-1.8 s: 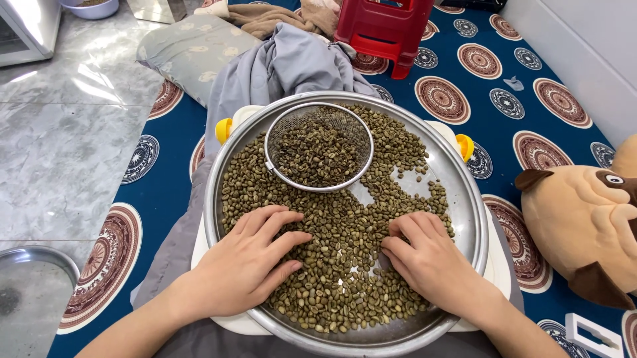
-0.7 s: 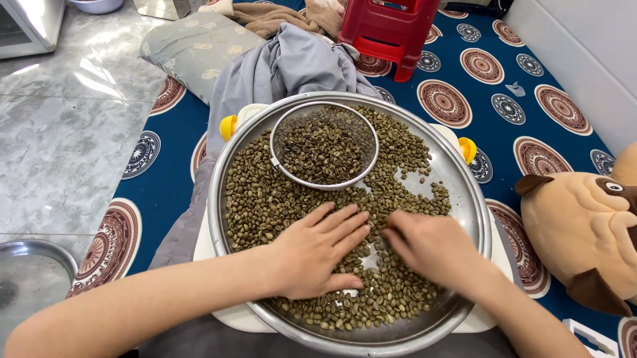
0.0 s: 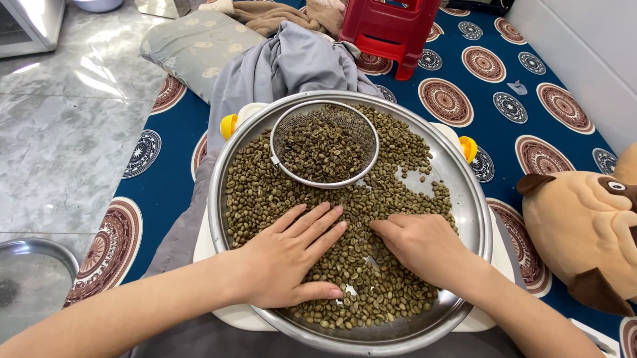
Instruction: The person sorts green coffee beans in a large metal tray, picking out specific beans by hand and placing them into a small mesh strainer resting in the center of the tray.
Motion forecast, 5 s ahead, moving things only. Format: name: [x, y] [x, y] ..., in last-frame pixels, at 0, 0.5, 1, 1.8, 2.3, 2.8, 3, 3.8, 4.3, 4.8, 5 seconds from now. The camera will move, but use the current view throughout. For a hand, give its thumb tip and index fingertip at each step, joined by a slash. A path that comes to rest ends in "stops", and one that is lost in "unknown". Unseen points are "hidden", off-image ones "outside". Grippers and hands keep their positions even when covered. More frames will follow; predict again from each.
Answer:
green coffee beans: [356, 237] [354, 234] [352, 235] [353, 234] [353, 233] [353, 234] [360, 235] [365, 250] [357, 237] [362, 247] [365, 250]
left hand: [341, 294]/[346, 221] [338, 286]/[340, 218] [337, 284]/[340, 218] [337, 283]/[340, 219] [336, 283]/[340, 219] [337, 283]/[340, 219] [352, 267]/[358, 213] [377, 217]/[368, 219] [364, 199]/[367, 203] [357, 217]/[361, 217] [363, 223]/[361, 224]
right hand: [385, 233]/[377, 224] [382, 240]/[375, 231] [379, 240]/[376, 230] [389, 231]/[391, 224] [386, 223]/[388, 217] [387, 227]/[382, 221] [382, 228]/[377, 220] [418, 204]/[403, 202] [398, 218]/[383, 218] [376, 219]/[377, 218] [384, 212]/[382, 213]

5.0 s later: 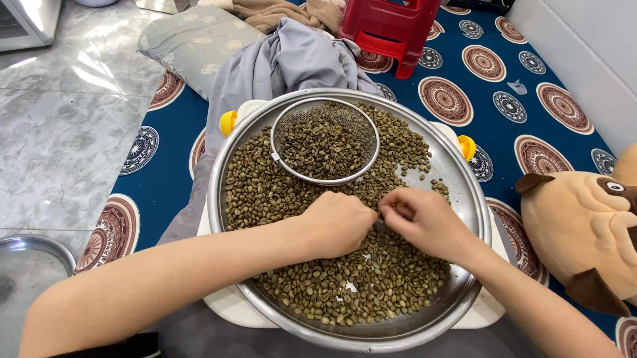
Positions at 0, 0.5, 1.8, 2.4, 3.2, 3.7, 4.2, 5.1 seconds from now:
green coffee beans: [364, 249] [370, 246] [347, 228] [348, 226] [353, 219] [358, 222] [351, 226] [365, 219]
left hand: [362, 221]/[360, 223] [362, 223]/[365, 220] [315, 232]/[321, 240] [324, 234]/[331, 235] [328, 240]/[337, 230] [337, 240]/[340, 240] [343, 195]/[343, 214] [352, 220]/[340, 241]
right hand: [384, 211]/[382, 212] [397, 201]/[390, 204] [381, 225]/[370, 217] [372, 238]/[361, 235] [368, 237]/[361, 233] [387, 203]/[379, 208] [364, 226]/[354, 225] [397, 193]/[386, 195]

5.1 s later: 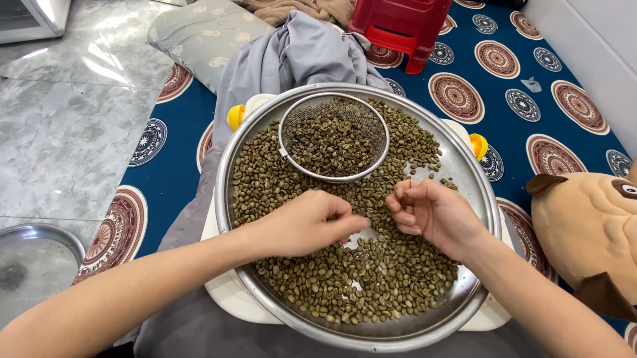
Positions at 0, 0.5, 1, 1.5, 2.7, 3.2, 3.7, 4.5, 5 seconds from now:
green coffee beans: [372, 219] [367, 222] [364, 217] [364, 219] [353, 221] [343, 222] [337, 213] [336, 224] [330, 223]
left hand: [360, 220]/[346, 241] [344, 236]/[344, 238] [338, 238]/[339, 237] [343, 240]/[338, 244] [290, 208]/[295, 210] [284, 249]/[282, 264] [296, 243]/[299, 253] [298, 247]/[298, 246] [296, 235]/[299, 236]
right hand: [406, 192]/[395, 194] [386, 216]/[376, 215] [379, 229]/[373, 224] [379, 232]/[375, 227] [397, 212]/[390, 220] [343, 298]/[331, 280] [341, 234]/[335, 225] [357, 211]/[351, 215] [351, 234]/[341, 229]

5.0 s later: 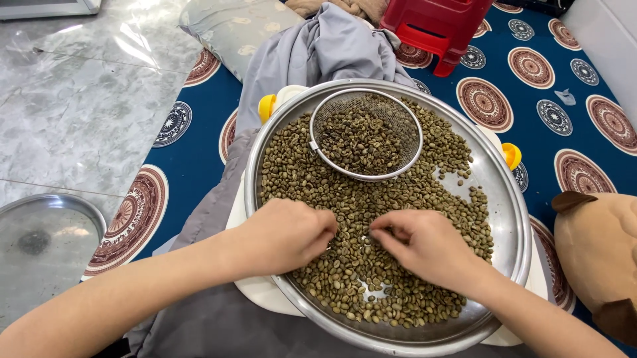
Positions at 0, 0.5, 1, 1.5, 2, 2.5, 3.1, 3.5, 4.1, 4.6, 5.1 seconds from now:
green coffee beans: [358, 221] [358, 216] [366, 205] [368, 213] [371, 219] [370, 215] [369, 217] [359, 218] [369, 217] [368, 218] [357, 219]
left hand: [325, 230]/[326, 231] [340, 217]/[336, 230] [320, 230]/[329, 242] [316, 244]/[311, 253] [345, 224]/[344, 229] [335, 237]/[337, 237] [319, 244]/[324, 261] [328, 264]/[328, 264] [307, 204]/[306, 206] [323, 260]/[321, 260] [328, 233]/[324, 238]
right hand: [378, 234]/[368, 229] [368, 239]/[368, 232] [355, 241]/[341, 237] [371, 248]/[364, 239] [357, 266]/[349, 253] [374, 248]/[372, 241] [355, 263]/[346, 253] [370, 235]/[369, 245] [355, 262]/[342, 253] [362, 255]/[351, 243] [379, 238]/[374, 242]

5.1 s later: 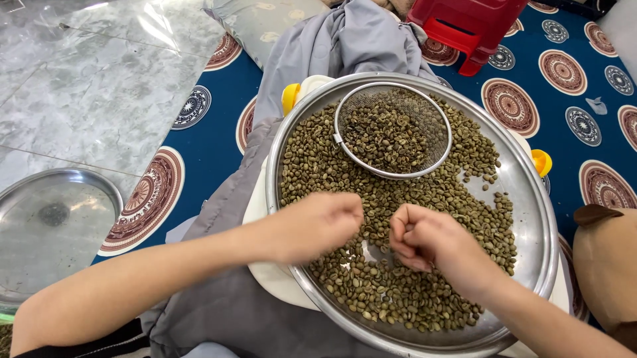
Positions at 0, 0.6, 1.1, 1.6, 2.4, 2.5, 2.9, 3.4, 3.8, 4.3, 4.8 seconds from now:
left hand: [350, 231]/[345, 236] [334, 260]/[334, 259] [336, 256]/[337, 259] [359, 243]/[355, 240] [336, 253]/[337, 255] [337, 253]/[336, 253] [344, 254]/[341, 261] [364, 241]/[364, 244] [348, 204]/[354, 205] [352, 218]/[357, 233] [329, 244]/[332, 246]
right hand: [400, 240]/[395, 244] [373, 257]/[359, 260] [371, 265]/[364, 256] [375, 264]/[368, 255] [368, 258]/[366, 247] [369, 258]/[367, 248] [371, 263]/[366, 255] [380, 248]/[375, 248] [400, 240]/[382, 246] [377, 262]/[377, 254] [386, 241]/[362, 258]

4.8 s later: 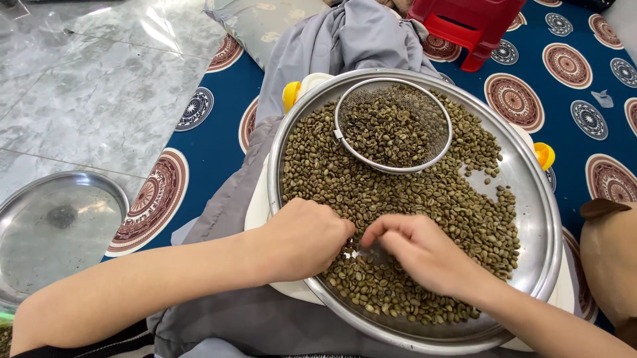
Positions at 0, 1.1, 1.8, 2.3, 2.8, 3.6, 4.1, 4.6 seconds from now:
green coffee beans: [390, 207] [389, 213] [390, 222] [392, 252] [392, 209] [390, 212] [389, 214] [384, 215]
left hand: [330, 238]/[333, 241] [345, 239]/[338, 241] [370, 240]/[367, 235] [386, 188]/[387, 221] [361, 191]/[370, 201] [359, 212]/[336, 222] [334, 232]/[336, 232] [350, 231]/[348, 233]
right hand: [386, 234]/[363, 251] [371, 246]/[375, 247] [405, 207]/[393, 214] [381, 217]/[372, 217] [376, 243]/[374, 236] [386, 250]/[378, 241] [383, 252]/[376, 235] [403, 225]/[394, 235]

